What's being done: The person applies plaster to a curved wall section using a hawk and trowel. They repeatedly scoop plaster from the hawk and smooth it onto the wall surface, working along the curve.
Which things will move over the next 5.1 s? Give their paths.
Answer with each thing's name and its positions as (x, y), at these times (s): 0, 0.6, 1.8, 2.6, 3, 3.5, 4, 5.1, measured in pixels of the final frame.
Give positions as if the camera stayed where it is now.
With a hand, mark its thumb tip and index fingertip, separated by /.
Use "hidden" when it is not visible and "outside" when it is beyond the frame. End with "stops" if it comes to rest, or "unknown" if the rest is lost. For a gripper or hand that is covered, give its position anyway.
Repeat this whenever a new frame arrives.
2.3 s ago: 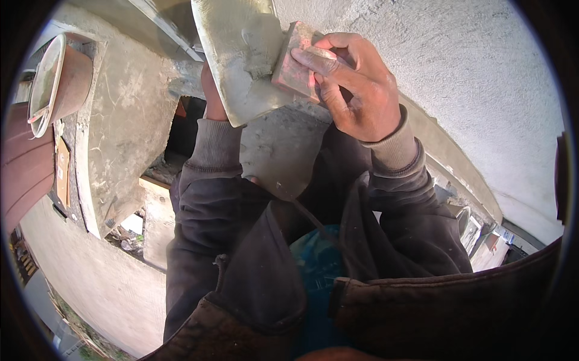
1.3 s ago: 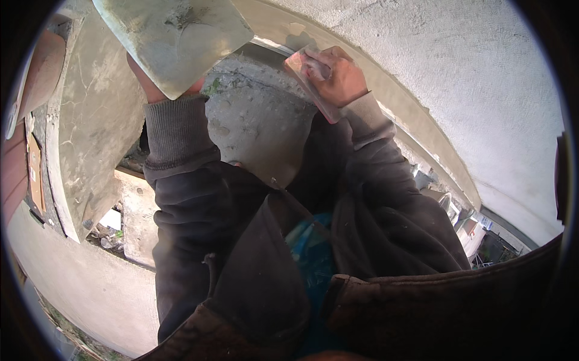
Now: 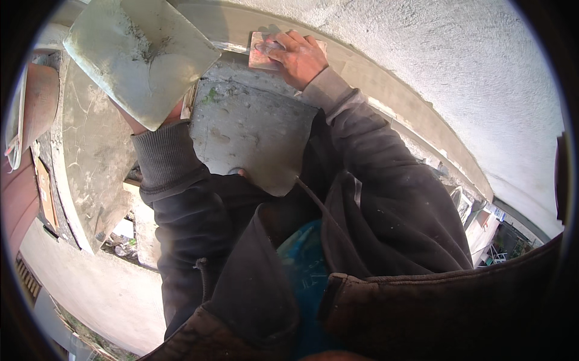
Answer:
metal plastering trowel (hawk): (140, 54) (142, 57) (125, 57) (119, 65) (126, 54) (127, 52) (143, 44) (171, 43)
red rectangular plastering float: (276, 51) (248, 30) (379, 85) (370, 82) (256, 34) (249, 30) (400, 99) (353, 89)
left hand: (128, 68)/(133, 51) (124, 72)/(132, 54) (126, 59)/(116, 44) (115, 62)/(103, 44) (145, 58)/(123, 46) (151, 53)/(131, 37) (142, 51)/(135, 36) (147, 43)/(154, 27)
right hand: (276, 60)/(260, 48) (247, 35)/(233, 25) (369, 86)/(363, 76) (369, 89)/(361, 79) (255, 41)/(244, 30) (243, 41)/(232, 32) (397, 104)/(395, 93) (370, 74)/(349, 54)

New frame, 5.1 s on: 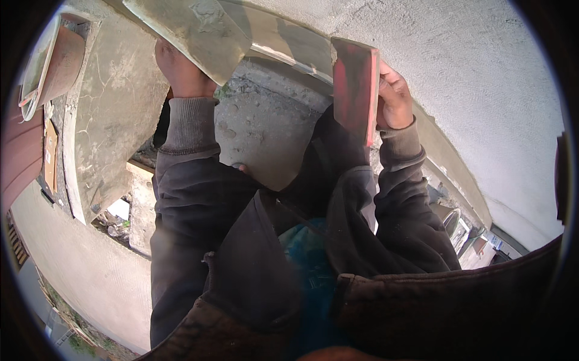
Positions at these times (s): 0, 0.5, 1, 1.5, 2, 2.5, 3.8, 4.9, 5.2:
metal plastering trowel (hawk): (199, 29) (164, 41) (170, 43) (167, 44) (166, 44) (165, 40) (152, 32) (150, 36) (158, 24)
red rectangular plastering float: (355, 90) (293, 74) (266, 61) (289, 59) (266, 33) (276, 39) (254, 35) (385, 99) (243, 25)
left hand: (178, 24)/(186, 13) (136, 37)/(148, 25) (137, 38)/(145, 25) (139, 39)/(149, 26) (145, 36)/(152, 30) (131, 38)/(148, 24) (147, 34)/(147, 22) (151, 36)/(142, 22) (158, 25)/(150, 12)
right hand: (371, 78)/(354, 58) (295, 74)/(295, 57) (262, 60)/(264, 45) (293, 62)/(284, 47) (282, 41)/(269, 31) (282, 44)/(271, 38) (254, 44)/(241, 34) (380, 101)/(373, 88) (237, 31)/(226, 24)

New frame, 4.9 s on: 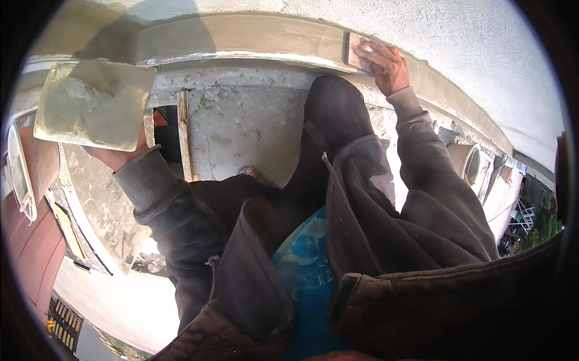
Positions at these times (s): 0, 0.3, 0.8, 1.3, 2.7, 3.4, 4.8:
metal plastering trowel (hawk): (96, 104) (96, 91) (94, 103) (94, 110) (77, 158) (73, 134) (202, 51)
red rectangular plastering float: (365, 54) (185, 39) (337, 47) (294, 34) (200, 35) (262, 39) (266, 89)
left hand: (94, 107)/(83, 94) (93, 97)/(84, 82) (103, 114)/(92, 94) (91, 113)/(79, 109) (74, 162)/(66, 147) (71, 134)/(63, 122) (201, 41)/(190, 26)
right hand: (360, 58)/(347, 47) (182, 48)/(168, 46) (340, 53)/(326, 47) (303, 38)/(286, 33) (187, 45)/(177, 41) (259, 47)/(246, 41) (280, 78)/(241, 60)

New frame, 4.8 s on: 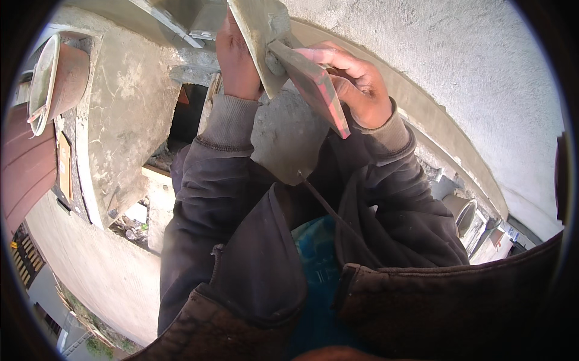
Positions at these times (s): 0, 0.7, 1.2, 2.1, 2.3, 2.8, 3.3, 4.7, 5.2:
metal plastering trowel (hawk): (262, 41) (204, 40) (200, 41) (185, 41) (184, 43) (171, 40) (172, 39) (178, 69) (177, 57)
red rectangular plastering float: (312, 86) (345, 64) (334, 59) (363, 84) (332, 67) (339, 76) (363, 92) (396, 87) (283, 39)
left hand: (264, 31)/(260, 16) (192, 34)/(190, 22) (189, 36)/(187, 24) (189, 40)/(180, 28) (184, 43)/(178, 31) (149, 43)/(160, 26) (168, 40)/(166, 27) (147, 50)/(157, 39) (148, 51)/(159, 39)
right hand: (325, 80)/(299, 56) (350, 68)/(344, 52) (336, 61)/(333, 47) (362, 68)/(371, 63) (327, 50)/(339, 47) (333, 64)/(335, 53) (368, 99)/(362, 85) (389, 89)/(382, 80) (296, 43)/(290, 34)

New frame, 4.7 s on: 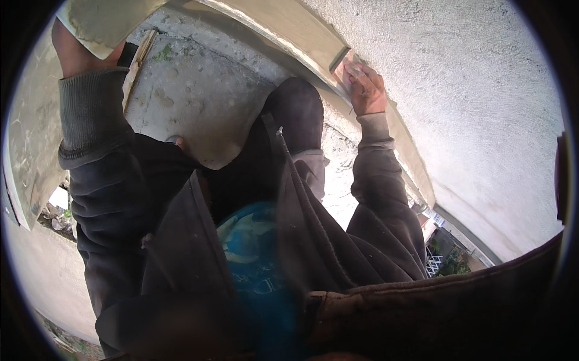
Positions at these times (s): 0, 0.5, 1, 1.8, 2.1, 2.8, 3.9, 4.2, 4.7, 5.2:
metal plastering trowel (hawk): (107, 20) (109, 5) (89, 3) (203, 4) (286, 59) (281, 67) (268, 68) outside (102, 6) (96, 1)
red rectangular plastering float: (351, 72) outside outside (373, 84) (393, 78) (386, 97) (323, 91) (345, 76) outside (290, 44)
right hand: (342, 73)/(338, 62) (253, 4)/outside outside (394, 93)/(394, 72) (406, 79)/(421, 59) (403, 98)/(423, 83) (327, 93)/(335, 74) (345, 86)/(343, 70) outside (298, 53)/(290, 38)

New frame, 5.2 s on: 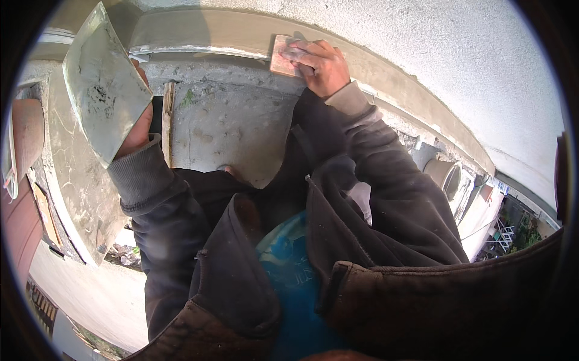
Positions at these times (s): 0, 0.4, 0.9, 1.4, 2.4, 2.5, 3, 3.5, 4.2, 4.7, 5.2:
metal plastering trowel (hawk): (104, 88) (90, 100) (104, 78) (116, 73) (113, 63) (115, 58) (125, 48) (100, 92) (114, 115) (133, 97) (122, 101)
red rectangular plastering float: (293, 57) (368, 67) (371, 91) (326, 75) (324, 65) (352, 77) (315, 66) (354, 75) (339, 63) (292, 49) (292, 49)
left hand: (91, 78)/(105, 48) (91, 76)/(95, 62) (86, 85)/(102, 54) (101, 82)/(115, 55) (114, 59)/(116, 45) (115, 58)/(117, 43) (125, 46)/(130, 30) (87, 87)/(95, 63) (81, 96)/(89, 71) (88, 83)/(96, 57) (87, 89)/(96, 61)
right hand: (304, 62)/(289, 52) (362, 73)/(357, 61) (367, 86)/(358, 75) (332, 65)/(331, 56) (328, 48)/(331, 45) (355, 60)/(358, 55) (332, 54)/(333, 46) (354, 82)/(344, 64) (341, 65)/(325, 49) (310, 55)/(293, 41) (301, 54)/(286, 38)

